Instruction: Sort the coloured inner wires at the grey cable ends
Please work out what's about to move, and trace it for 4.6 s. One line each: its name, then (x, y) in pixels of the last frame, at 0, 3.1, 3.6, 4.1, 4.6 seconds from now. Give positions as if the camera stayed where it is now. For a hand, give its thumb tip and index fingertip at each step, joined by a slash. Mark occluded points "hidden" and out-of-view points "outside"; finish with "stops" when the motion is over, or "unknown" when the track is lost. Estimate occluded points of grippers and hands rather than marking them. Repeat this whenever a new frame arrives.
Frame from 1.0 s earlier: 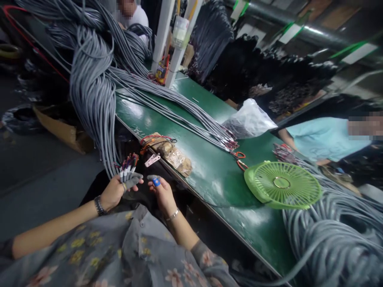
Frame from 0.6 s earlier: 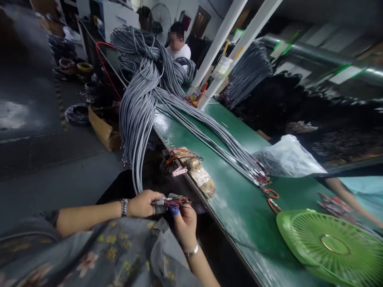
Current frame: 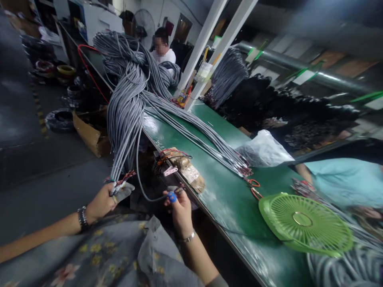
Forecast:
bunch of grey cables with coloured wire ends: (117, 183) (141, 171) (141, 174) (140, 171) (147, 162)
left hand: (136, 192)/(133, 194) (157, 184)/(145, 189) (159, 185)/(147, 187) (156, 183)/(147, 184) (160, 180)/(150, 180)
right hand: (168, 191)/(168, 191) (153, 180)/(155, 180) (153, 177)/(155, 183) (158, 172)/(159, 182) (172, 161)/(161, 170)

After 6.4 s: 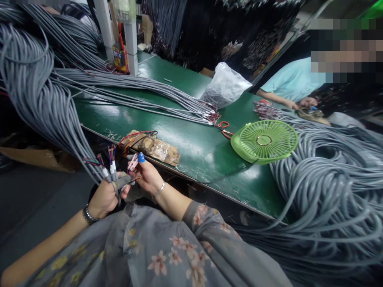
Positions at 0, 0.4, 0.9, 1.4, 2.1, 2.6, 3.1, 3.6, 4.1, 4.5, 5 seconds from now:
bunch of grey cables with coloured wire ends: (110, 171) (109, 174) (105, 175) (110, 172) (109, 172) (105, 173) (108, 172) (104, 177) (107, 173) (107, 174) (105, 176)

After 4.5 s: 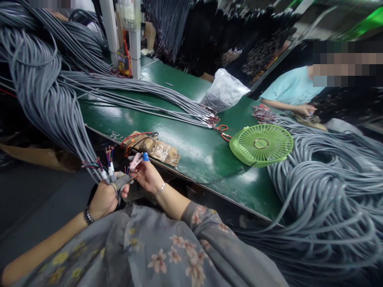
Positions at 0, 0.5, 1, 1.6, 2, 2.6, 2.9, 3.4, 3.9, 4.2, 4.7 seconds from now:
bunch of grey cables with coloured wire ends: (109, 173) (107, 174) (111, 174) (105, 176) (109, 172) (105, 177) (110, 179) (109, 180) (109, 180) (116, 181) (111, 181)
left hand: (134, 179)/(126, 183) (132, 177)/(125, 179) (135, 176)/(128, 179) (131, 178)/(123, 180) (133, 174)/(126, 178) (130, 181)/(122, 182) (133, 181)/(124, 183) (132, 182)/(123, 184) (132, 182)/(124, 186) (136, 188)/(129, 193) (136, 185)/(124, 193)
right hand: (138, 148)/(132, 160) (137, 151)/(132, 161) (137, 149)/(134, 158) (137, 152)/(132, 162) (137, 149)/(134, 159) (136, 153)/(133, 162) (126, 174)/(130, 174) (124, 176)/(131, 177) (124, 176)/(131, 177) (123, 182)/(132, 180) (125, 175)/(132, 178)

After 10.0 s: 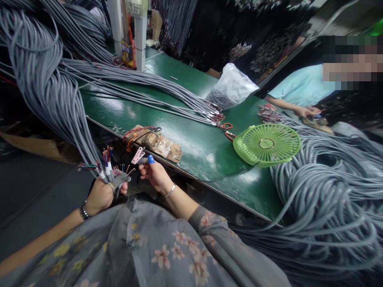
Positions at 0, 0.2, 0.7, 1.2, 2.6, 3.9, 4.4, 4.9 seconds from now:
bunch of grey cables with coloured wire ends: (107, 172) (108, 167) (114, 163) (114, 165) (112, 169) (108, 174) (109, 175) (110, 164)
left hand: (132, 177)/(126, 180) (133, 175)/(127, 178) (138, 173)/(129, 177) (137, 174)/(130, 177) (135, 176)/(129, 178) (132, 179)/(124, 180) (130, 179)/(124, 182) (133, 170)/(128, 172)
right hand: (143, 151)/(141, 163) (139, 148)/(135, 161) (139, 145)/(132, 157) (140, 144)/(132, 157) (141, 142)/(132, 154) (136, 153)/(131, 164) (130, 166)/(131, 169) (142, 145)/(137, 158)

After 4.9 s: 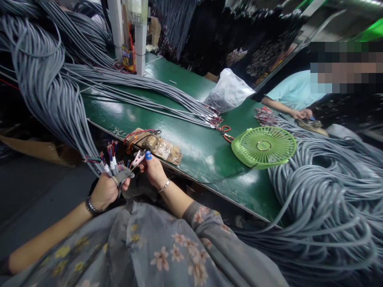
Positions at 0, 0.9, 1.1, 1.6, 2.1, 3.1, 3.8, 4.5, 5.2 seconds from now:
bunch of grey cables with coloured wire ends: (111, 167) (116, 179) (120, 181) (117, 179) (113, 177) (115, 170) (113, 171) (116, 167) (115, 170)
left hand: (134, 172)/(128, 174) (137, 185)/(130, 190) (137, 189)/(130, 195) (137, 185)/(128, 189) (134, 181)/(127, 184) (138, 175)/(133, 177) (136, 177)/(130, 181) stops
right hand: (142, 147)/(137, 160) (132, 174)/(133, 177) (129, 181)/(133, 179) (130, 179)/(133, 178) (130, 176)/(136, 178) (142, 145)/(134, 156) (139, 150)/(133, 159) (138, 151)/(133, 158) (140, 148)/(135, 160)

